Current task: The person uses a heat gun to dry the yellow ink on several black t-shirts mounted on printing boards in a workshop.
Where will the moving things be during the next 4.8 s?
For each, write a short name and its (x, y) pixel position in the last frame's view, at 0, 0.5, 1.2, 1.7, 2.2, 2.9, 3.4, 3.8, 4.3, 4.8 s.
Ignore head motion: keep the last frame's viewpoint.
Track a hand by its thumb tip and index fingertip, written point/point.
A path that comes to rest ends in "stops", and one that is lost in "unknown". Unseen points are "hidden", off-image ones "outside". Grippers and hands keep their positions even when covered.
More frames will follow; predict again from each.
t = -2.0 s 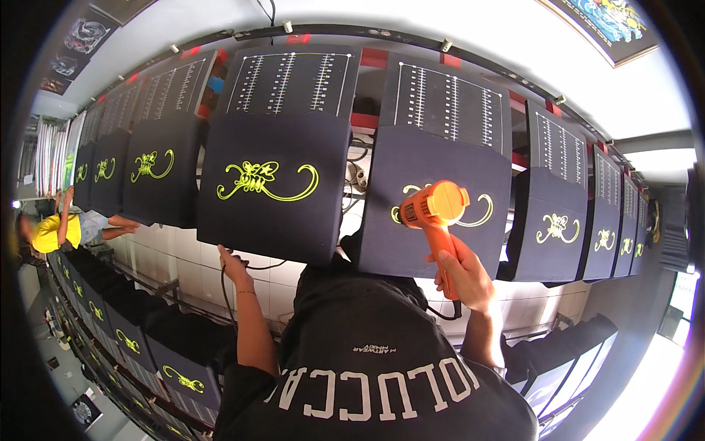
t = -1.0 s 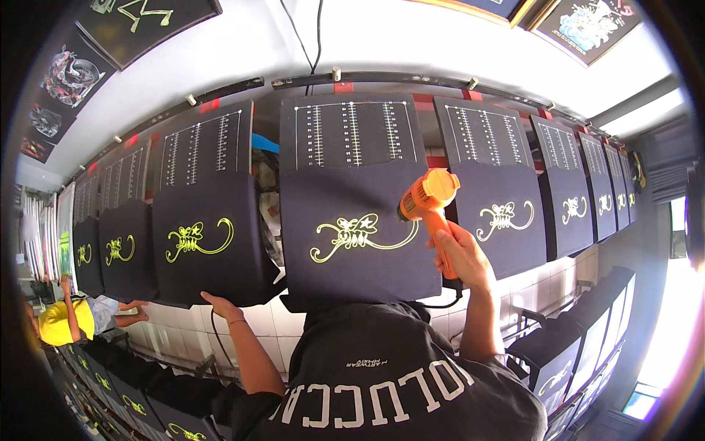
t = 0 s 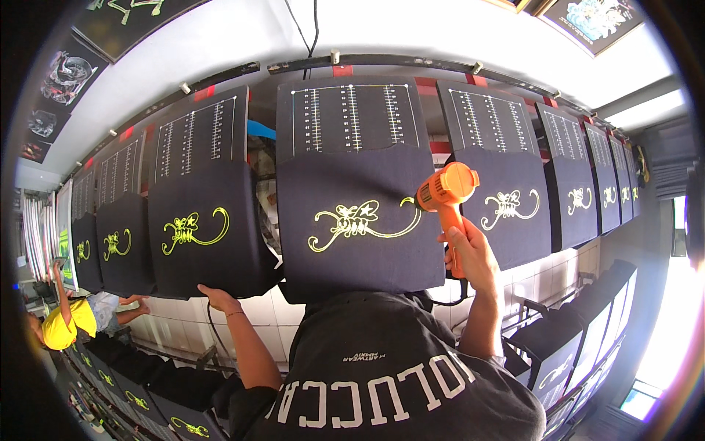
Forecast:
orange heat gun: (448, 196) (450, 209) (441, 226) (425, 230) (405, 225) (379, 218) (366, 214) (352, 198) (380, 197) (386, 195)
right hand: (453, 227)/(445, 223) (456, 241)/(449, 233) (451, 259)/(441, 254) (435, 263)/(427, 254) (416, 260)/(409, 247) (392, 252)/(386, 245) (378, 249)/(372, 239) (364, 229)/(360, 222) (387, 228)/(384, 224) (397, 224)/(391, 223)

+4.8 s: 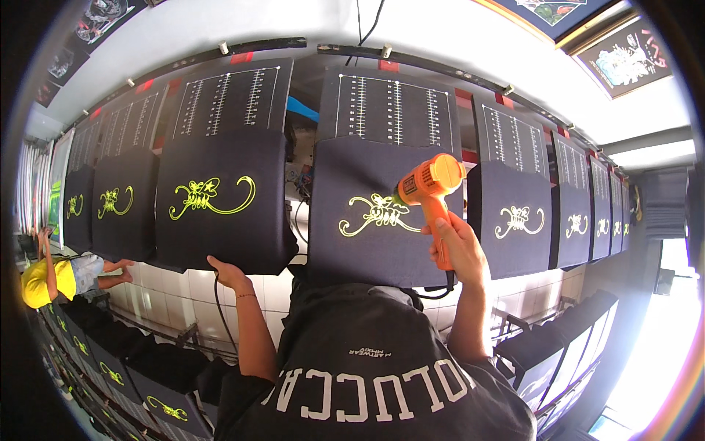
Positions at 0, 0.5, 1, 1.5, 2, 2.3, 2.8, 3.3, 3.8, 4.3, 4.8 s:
orange heat gun: (432, 190) (432, 195) (423, 210) (378, 192) (382, 191) (399, 201) (393, 212) (410, 206) (429, 222) (397, 218) (379, 232)
black power cord: (217, 300) (213, 302) (191, 298) stops
left hand: (207, 255)/(224, 255) (206, 255)/(221, 258) (184, 252)/(201, 251) stops
right hand: (440, 218)/(431, 217) (438, 228)/(427, 221) (425, 243)/(418, 235) (385, 227)/(379, 220) (389, 225)/(384, 218) (407, 235)/(402, 225) (402, 248)/(396, 236) (420, 237)/(411, 230) (428, 252)/(420, 246) (403, 252)/(397, 241) (387, 269)/(382, 256)

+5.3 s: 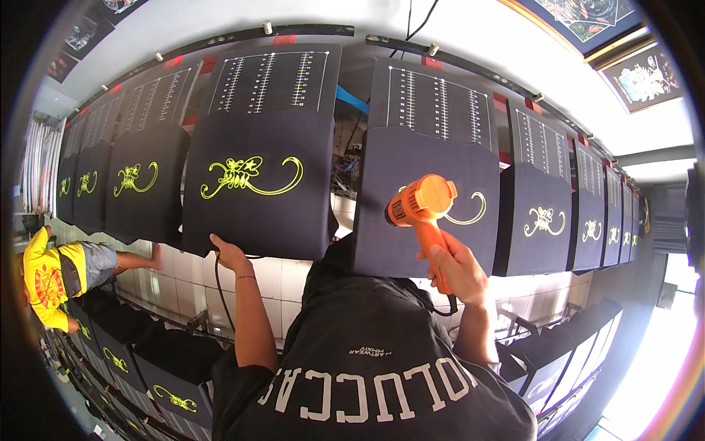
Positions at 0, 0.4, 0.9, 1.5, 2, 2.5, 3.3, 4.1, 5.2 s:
orange heat gun: (423, 209) (426, 205) (336, 183) (281, 144) (279, 147) (292, 145) (295, 164) (282, 181) (247, 174)
black power cord: (219, 284) (215, 284) (159, 279) (133, 263) stops
left hand: (211, 233)/(226, 237) (206, 236)/(219, 239) (150, 237)/(159, 247) (125, 225)/(139, 229) stops
right hand: (433, 247)/(424, 234) (434, 240)/(426, 226) (340, 221)/(338, 210) (272, 173)/(280, 174) (272, 176)/(277, 177) (281, 173)/(290, 172) (284, 195)/(291, 195) (272, 216)/(282, 213) (241, 208)/(253, 199)

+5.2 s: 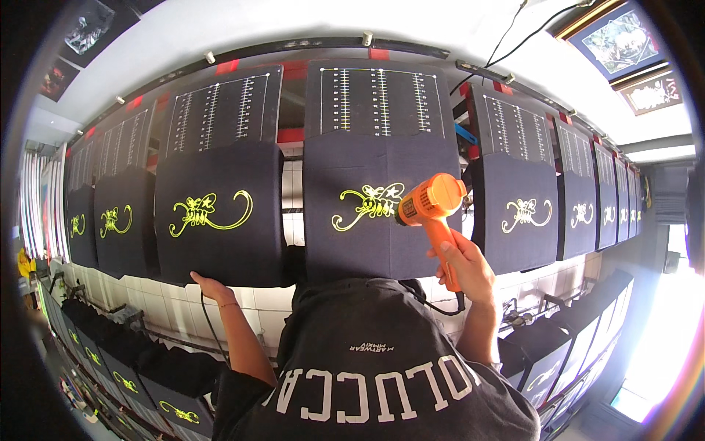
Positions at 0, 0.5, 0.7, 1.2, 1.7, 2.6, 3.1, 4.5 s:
orange heat gun: (432, 208) (421, 202) (419, 201) (417, 179) (428, 174) (432, 189) (412, 179) (375, 183)
left hand: (191, 271)/(202, 264) (191, 271)/(203, 265) (192, 272)/(204, 265) (192, 272)/(205, 267) (192, 273)/(205, 268) (192, 271)/(204, 267) (191, 267)/(205, 267) (178, 267)/(170, 274)
right hand: (443, 243)/(435, 231) (433, 238)/(424, 228) (431, 236)/(422, 228) (426, 213)/(418, 205) (436, 207)/(427, 203) (439, 223)/(431, 214) (423, 212)/(413, 202) (385, 217)/(379, 211)

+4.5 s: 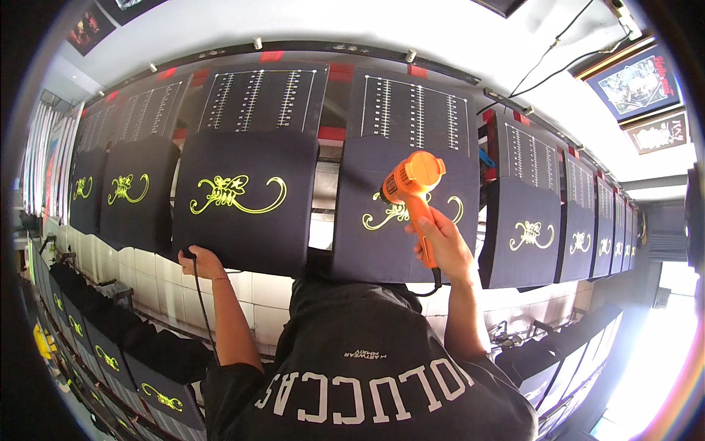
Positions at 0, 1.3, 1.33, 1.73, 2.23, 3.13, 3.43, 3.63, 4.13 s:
orange heat gun: (414, 187) (424, 198) (425, 198) (436, 202) (450, 209) (430, 213) (422, 205) (417, 204) (416, 212)
right hand: (422, 218)/(413, 213) (436, 229)/(428, 220) (436, 229)/(429, 221) (445, 231)/(437, 225) (455, 241)/(447, 234) (440, 244)/(432, 233) (433, 238)/(426, 227) (428, 236)/(421, 225) (426, 245)/(418, 234)

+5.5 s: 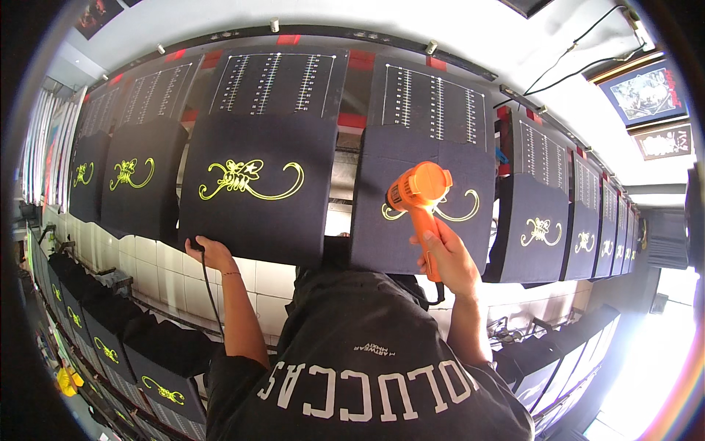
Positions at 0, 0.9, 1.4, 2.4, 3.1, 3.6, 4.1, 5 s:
orange heat gun: (420, 197) (348, 180) (288, 137) (287, 146) (299, 158) (301, 171) (283, 183) (255, 178)
black power cord: (207, 287) (167, 288) (133, 265) stops
left hand: (196, 236)/(188, 238) (159, 248)/(156, 243) (126, 225)/(133, 231) (127, 223)/(141, 222) (127, 223)/(141, 224) (127, 223)/(140, 217) stops
right hand: (428, 231)/(421, 219) (350, 226)/(343, 221) (283, 183)/(289, 193) (277, 195)/(285, 204) (288, 204)/(296, 214) (289, 221)/(296, 229) (279, 235)/(284, 241) (249, 232)/(260, 235)

